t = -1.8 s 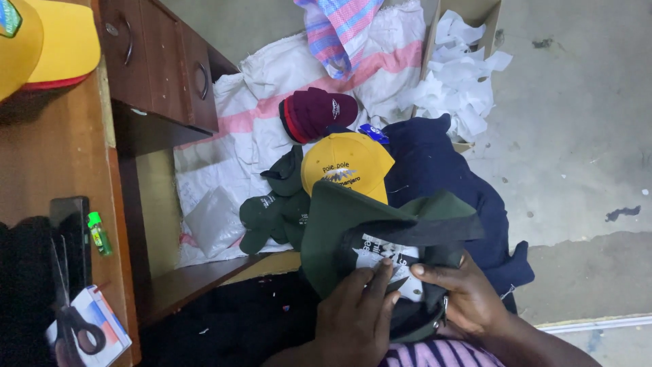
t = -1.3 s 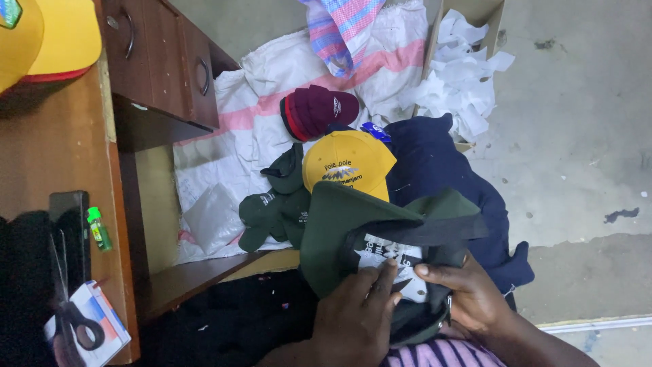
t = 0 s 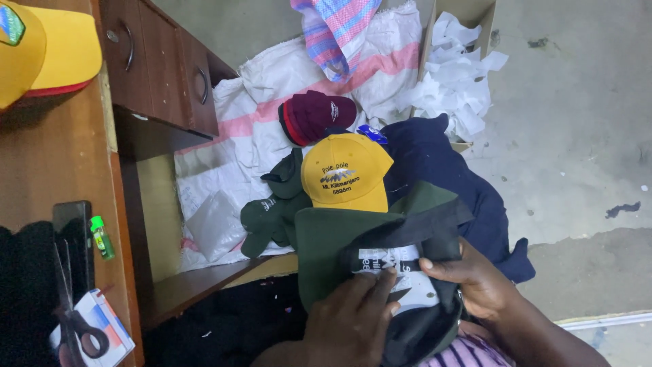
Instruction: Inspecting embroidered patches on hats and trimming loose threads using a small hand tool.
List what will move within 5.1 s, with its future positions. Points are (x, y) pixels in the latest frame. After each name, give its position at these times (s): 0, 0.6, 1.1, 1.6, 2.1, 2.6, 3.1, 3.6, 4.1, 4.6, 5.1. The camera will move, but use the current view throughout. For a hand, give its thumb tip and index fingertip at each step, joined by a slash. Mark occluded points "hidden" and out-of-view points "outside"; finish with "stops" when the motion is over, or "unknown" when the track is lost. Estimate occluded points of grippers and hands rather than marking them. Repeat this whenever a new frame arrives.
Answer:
left hand: (393, 309)/(387, 300) (391, 308)/(392, 272) (388, 300)/(394, 270) (387, 303)/(388, 270) (389, 301)/(387, 267) (385, 304)/(389, 272) (386, 312)/(389, 283) (386, 312)/(389, 281) (386, 314)/(388, 281) (389, 312)/(391, 281) (385, 310)/(385, 282)

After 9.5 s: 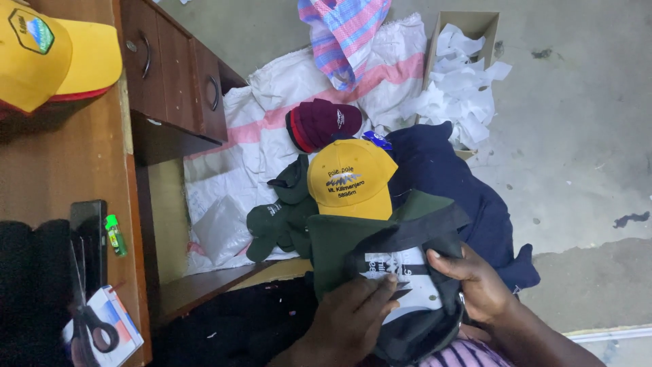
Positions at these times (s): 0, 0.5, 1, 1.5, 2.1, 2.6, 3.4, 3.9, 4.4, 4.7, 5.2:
dark green embroidered cap: (389, 271) (387, 271) (384, 276) (376, 248) (379, 233) (390, 236) (393, 235) (394, 238) (391, 244) stops
small purple thread snips: (397, 295) (396, 294) (319, 295) (281, 245) (328, 269) (378, 295) (374, 268) (379, 273) (364, 264) (360, 265) (360, 269)
left hand: (391, 306)/(394, 278) (388, 306)/(393, 283) (341, 294)/(336, 259) (305, 256)/(302, 219) (415, 314)/(391, 267) (394, 297)/(418, 266) (376, 274)/(367, 255) (379, 280)/(372, 257) (378, 280)/(376, 257) (381, 275)/(381, 254) (379, 271)/(377, 250)
right hand: (433, 258)/(412, 248) (430, 255)/(407, 247) (423, 270)/(408, 247) (407, 229)/(407, 235) (401, 298)/(387, 277) (452, 266)/(414, 255) (452, 234)/(427, 219) (451, 244)/(424, 226) (450, 237)/(423, 222) (454, 234)/(423, 221) (440, 263)/(434, 226)

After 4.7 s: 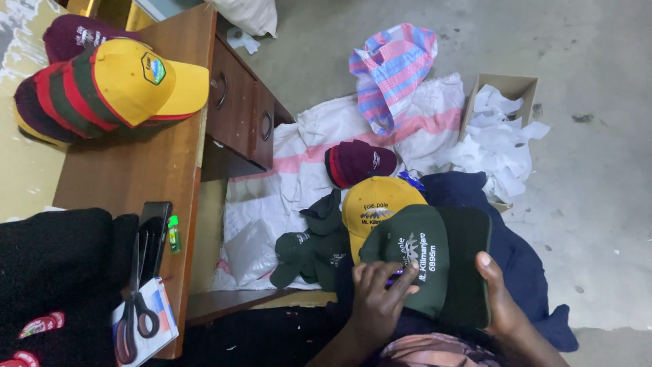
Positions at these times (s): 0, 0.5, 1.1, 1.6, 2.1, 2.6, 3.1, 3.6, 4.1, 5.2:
dark green embroidered cap: (426, 262) (425, 262) (431, 263) (436, 261) (435, 257) (426, 263) (423, 264) (414, 304) (405, 241) (433, 288)
small purple thread snips: (395, 275) (394, 279) (396, 278) (395, 273) (390, 268) (386, 260) (359, 253) (353, 268) (348, 282) hidden
left hand: (413, 287)/(416, 265) (412, 284)/(412, 262) (413, 279)/(411, 260) (414, 277)/(415, 259) (395, 274)/(399, 257) (394, 267)/(395, 242) (373, 249)/(372, 233) (403, 258)/(407, 255) (350, 273)/(349, 262) (401, 252)/(405, 243)
right hand: (487, 257)/(457, 246) (472, 283)/(467, 249) (491, 265)/(462, 249) (495, 272)/(464, 254) (507, 276)/(472, 251) (474, 303)/(448, 274) (479, 287)/(455, 265) (481, 291)/(437, 288) (453, 267)/(443, 241) (465, 227)/(449, 242)

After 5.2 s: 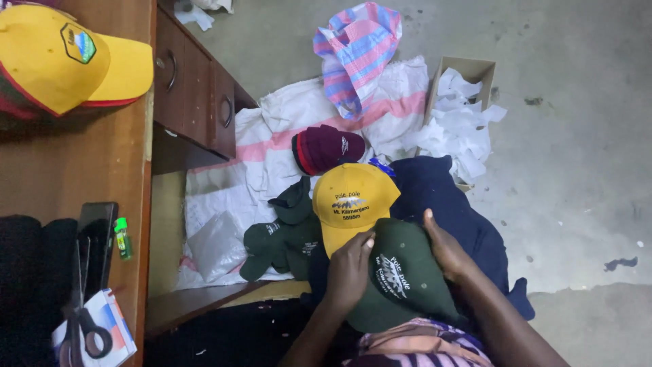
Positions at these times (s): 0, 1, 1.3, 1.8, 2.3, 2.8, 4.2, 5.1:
dark green embroidered cap: (401, 277) (382, 262) (386, 258) (386, 259) (383, 258) (382, 259) (380, 250) (376, 249)
small purple thread snips: hidden (391, 273) (398, 278) (402, 282) stops
left hand: (369, 244)/(373, 234) (396, 284)/(390, 247) (398, 289)/(394, 260) (401, 291)/(396, 263) (397, 289)/(396, 267) (398, 287)/(392, 269) (401, 296)/(395, 266) (399, 293)/(393, 261)
right hand: (431, 214)/(415, 229) (416, 253)/(401, 256) (426, 252)/(402, 257) (425, 249)/(406, 257) (425, 255)/(405, 258) (423, 258)/(402, 260) (422, 259)/(401, 253) (421, 264)/(404, 258)

